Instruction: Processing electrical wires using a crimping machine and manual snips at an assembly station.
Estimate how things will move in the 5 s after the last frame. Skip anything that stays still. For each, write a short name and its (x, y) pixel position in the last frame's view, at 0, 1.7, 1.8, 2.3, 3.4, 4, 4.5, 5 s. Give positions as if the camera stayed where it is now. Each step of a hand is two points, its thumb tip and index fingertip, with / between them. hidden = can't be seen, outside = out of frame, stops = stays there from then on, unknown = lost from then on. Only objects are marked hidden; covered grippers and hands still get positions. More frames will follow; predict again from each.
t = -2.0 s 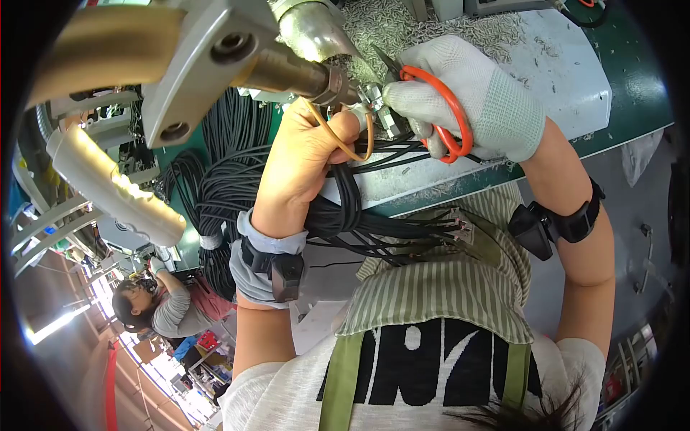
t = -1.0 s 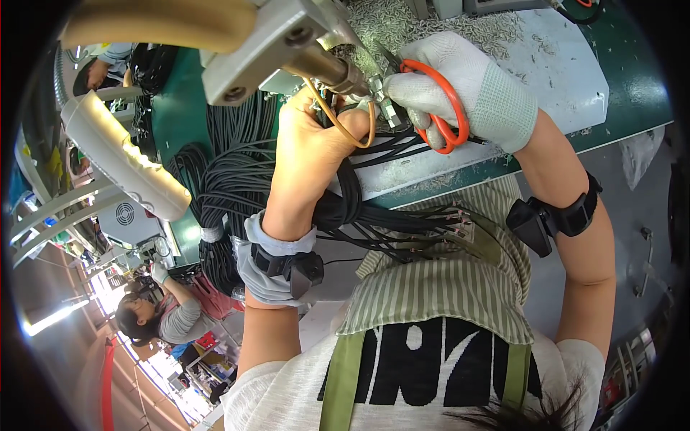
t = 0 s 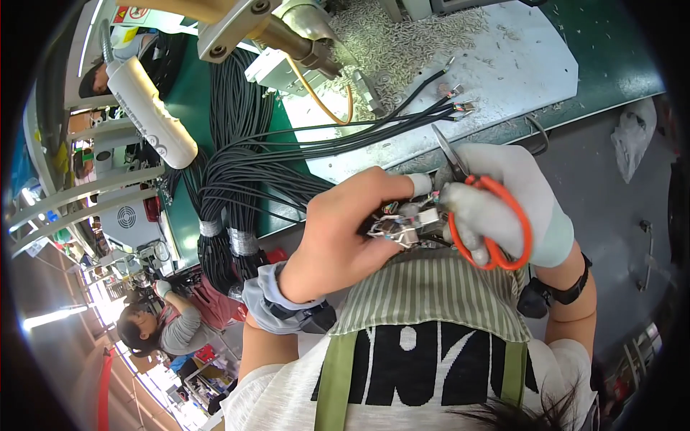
orange-handled scissors: (479, 200) (423, 90) (419, 86) (415, 74) (478, 178) (499, 197) (458, 236) (442, 231)
bunch of black cables with metal plugs: (397, 224) (346, 163) (347, 163) (341, 153) (379, 202) (396, 225) (371, 206) (369, 205)
left hand: (394, 207)/(401, 200) (346, 109)/(347, 98) (351, 105)/(350, 95) (369, 98)/(358, 94) (384, 216)/(387, 184) (420, 240)/(418, 199) (413, 200)/(394, 177) (399, 198)/(388, 183)
right hand: (451, 210)/(460, 212) (404, 89)/(419, 91) (396, 86)/(413, 90) (379, 77)/(409, 91) (445, 142)/(454, 151) (467, 198)/(466, 211) (443, 222)/(449, 206) (435, 202)/(445, 194)

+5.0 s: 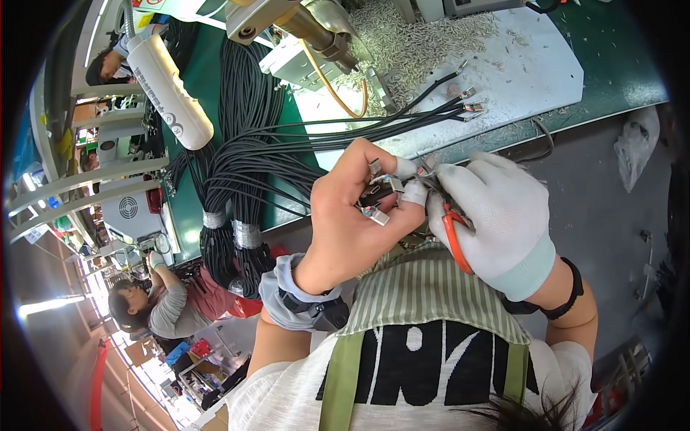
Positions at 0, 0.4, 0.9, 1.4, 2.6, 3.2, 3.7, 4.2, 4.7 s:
orange-handled scissors: (448, 221) (473, 198) (413, 78) (420, 73) (523, 176) (450, 259) (442, 260) (483, 275) (470, 255)
bunch of black cables with metal plugs: (377, 194) (349, 202) (340, 154) (341, 151) (340, 195) (360, 207) (356, 198) (418, 268) (402, 243)
left hand: (407, 188)/(397, 173) (367, 156)/(366, 145) (361, 96)/(360, 87) (371, 99)/(367, 84) (297, 147)/(312, 133) (345, 187)/(342, 158) (388, 212)/(381, 191) (413, 267)/(426, 254) (398, 246)/(424, 222)
right hand: (442, 193)/(452, 185) (441, 187)/(453, 196) (383, 81)/(401, 94) (382, 77)/(412, 99) (508, 174)/(511, 168) (446, 245)/(444, 233) (435, 251)/(440, 240) (463, 268)/(465, 277) (456, 230)/(449, 220)

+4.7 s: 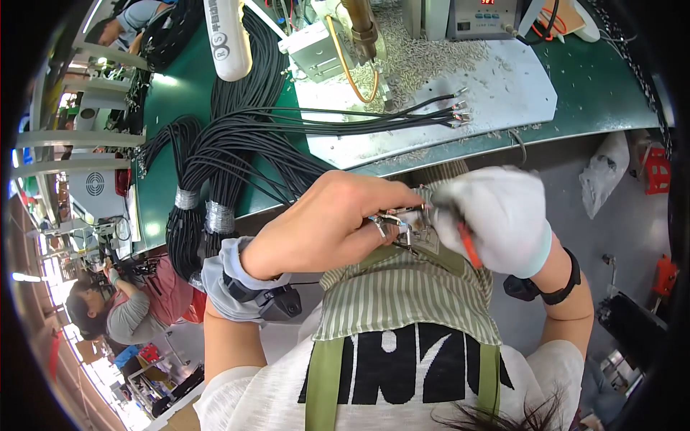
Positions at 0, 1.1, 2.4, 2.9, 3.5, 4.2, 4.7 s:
orange-handled scissors: (464, 232) (453, 162) (418, 200) (453, 104) (411, 81) (413, 82) (429, 171)
bunch of black cables with metal plugs: (397, 221) (351, 181) (349, 163) (326, 152) (329, 141) (329, 147) (377, 181)
left hand: (390, 227)/(419, 201) (394, 193)/(395, 170) (381, 167)/(375, 157) (349, 101)/(349, 101) (358, 98)/(354, 102) (359, 99)/(359, 99) (377, 197)/(390, 188)
right hand: (449, 209)/(444, 197) (421, 182)/(423, 165) (407, 179)/(410, 170) (424, 90)/(440, 116) (386, 81)/(405, 97) (388, 81)/(402, 97) (415, 158)/(410, 139)

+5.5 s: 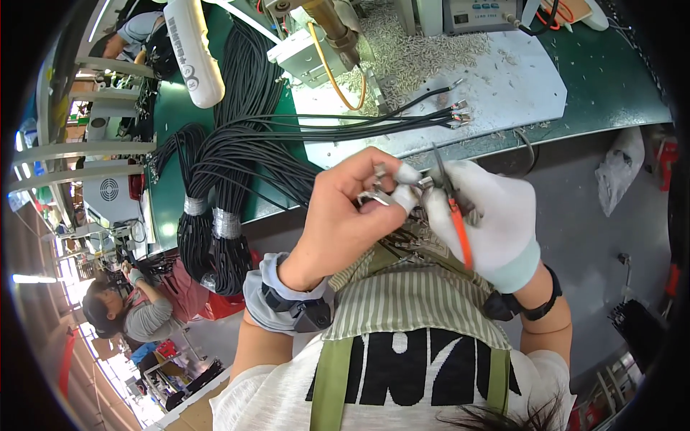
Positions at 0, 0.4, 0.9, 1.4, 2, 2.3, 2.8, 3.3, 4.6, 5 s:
orange-handled scissors: (455, 210) (442, 218) (437, 219) (468, 183) (414, 77) (412, 76) (412, 77) (485, 121) (417, 201) (434, 207)
bunch of black cables with metal plugs: (377, 194) (380, 191) (372, 189) (336, 192) (325, 157) (328, 163) (326, 165) (349, 170) (351, 185) (341, 159)
left hand: (401, 205)/(405, 178) (406, 186)/(402, 170) (396, 192)/(391, 175) (359, 150)/(360, 137) (362, 101)/(357, 88) (364, 105)/(356, 93) (366, 103)/(359, 88) (351, 162)/(363, 152) (377, 182)/(367, 159) (366, 154)/(362, 148)
right hand: (439, 199)/(445, 184) (429, 212)/(433, 194) (423, 197)/(431, 187) (435, 167)/(443, 177) (382, 77)/(406, 96) (378, 80)/(405, 99) (378, 81)/(401, 99) (452, 114)/(461, 110) (402, 185)/(410, 175) (415, 186)/(423, 183)

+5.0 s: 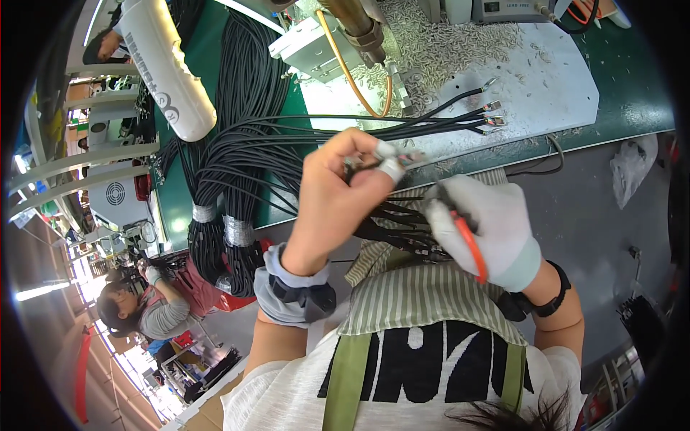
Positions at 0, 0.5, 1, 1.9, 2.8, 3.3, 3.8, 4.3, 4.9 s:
orange-handled scissors: (461, 226) (440, 83) (439, 78) (533, 158) (462, 244) (475, 252) (496, 224) (447, 92) (437, 99)
bunch of black cables with metal plugs: (361, 172) (342, 164) (342, 179) (377, 182) (391, 208) (392, 212) (364, 209) (348, 164) (346, 154)
left hand: (388, 166)/(384, 160) (372, 96)/(374, 88) (385, 102)/(378, 80) (395, 185)/(385, 161) (420, 212)/(413, 188) (426, 213)/(421, 196) (381, 174)/(383, 160) (363, 87)/(370, 78) (373, 103)/(372, 91)
right hand: (442, 203)/(450, 200) (410, 78)/(431, 96) (407, 81)/(431, 108) (499, 143)/(505, 143) (465, 221)/(469, 205) (447, 244)/(460, 236) (463, 214)/(472, 214) (409, 88)/(440, 95) (414, 97)/(442, 98)

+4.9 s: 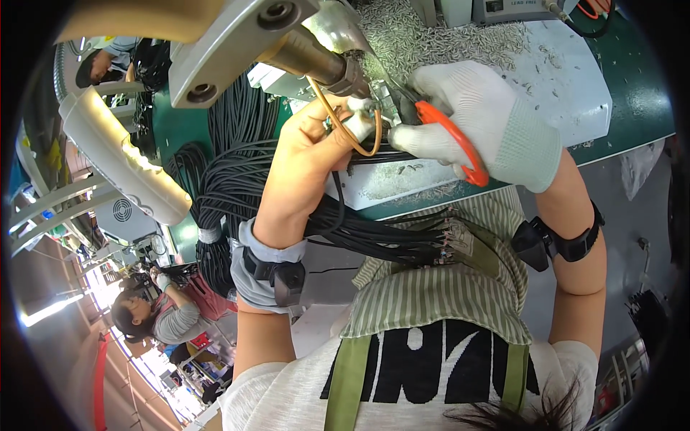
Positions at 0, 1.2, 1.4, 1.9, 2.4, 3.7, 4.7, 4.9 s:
orange-handled scissors: (431, 121) (430, 94) (432, 95) (535, 173) (478, 247) (453, 251) (439, 99) (438, 97)
bunch of black cables with metal plugs: (337, 185) (335, 200) (335, 200) (343, 214) (383, 252) (389, 218) (348, 111) (350, 112)
single black cable with metal plug: hidden (344, 110) (346, 110) (425, 173) (432, 191) (432, 191) hidden hidden
left hand: (362, 128)/(361, 114) (378, 120)/(361, 105) (380, 119)/(364, 103) (360, 213)/(352, 174) (409, 246)/(405, 223) (416, 216)/(410, 204) (374, 118)/(368, 106) (379, 117)/(372, 105)
right hand: (405, 122)/(437, 118) (401, 117)/(403, 108) (405, 122)/(399, 106) (495, 167)/(500, 154) (445, 239)/(450, 233) (437, 236)/(446, 228) (413, 108)/(404, 91) (427, 118)/(399, 94)

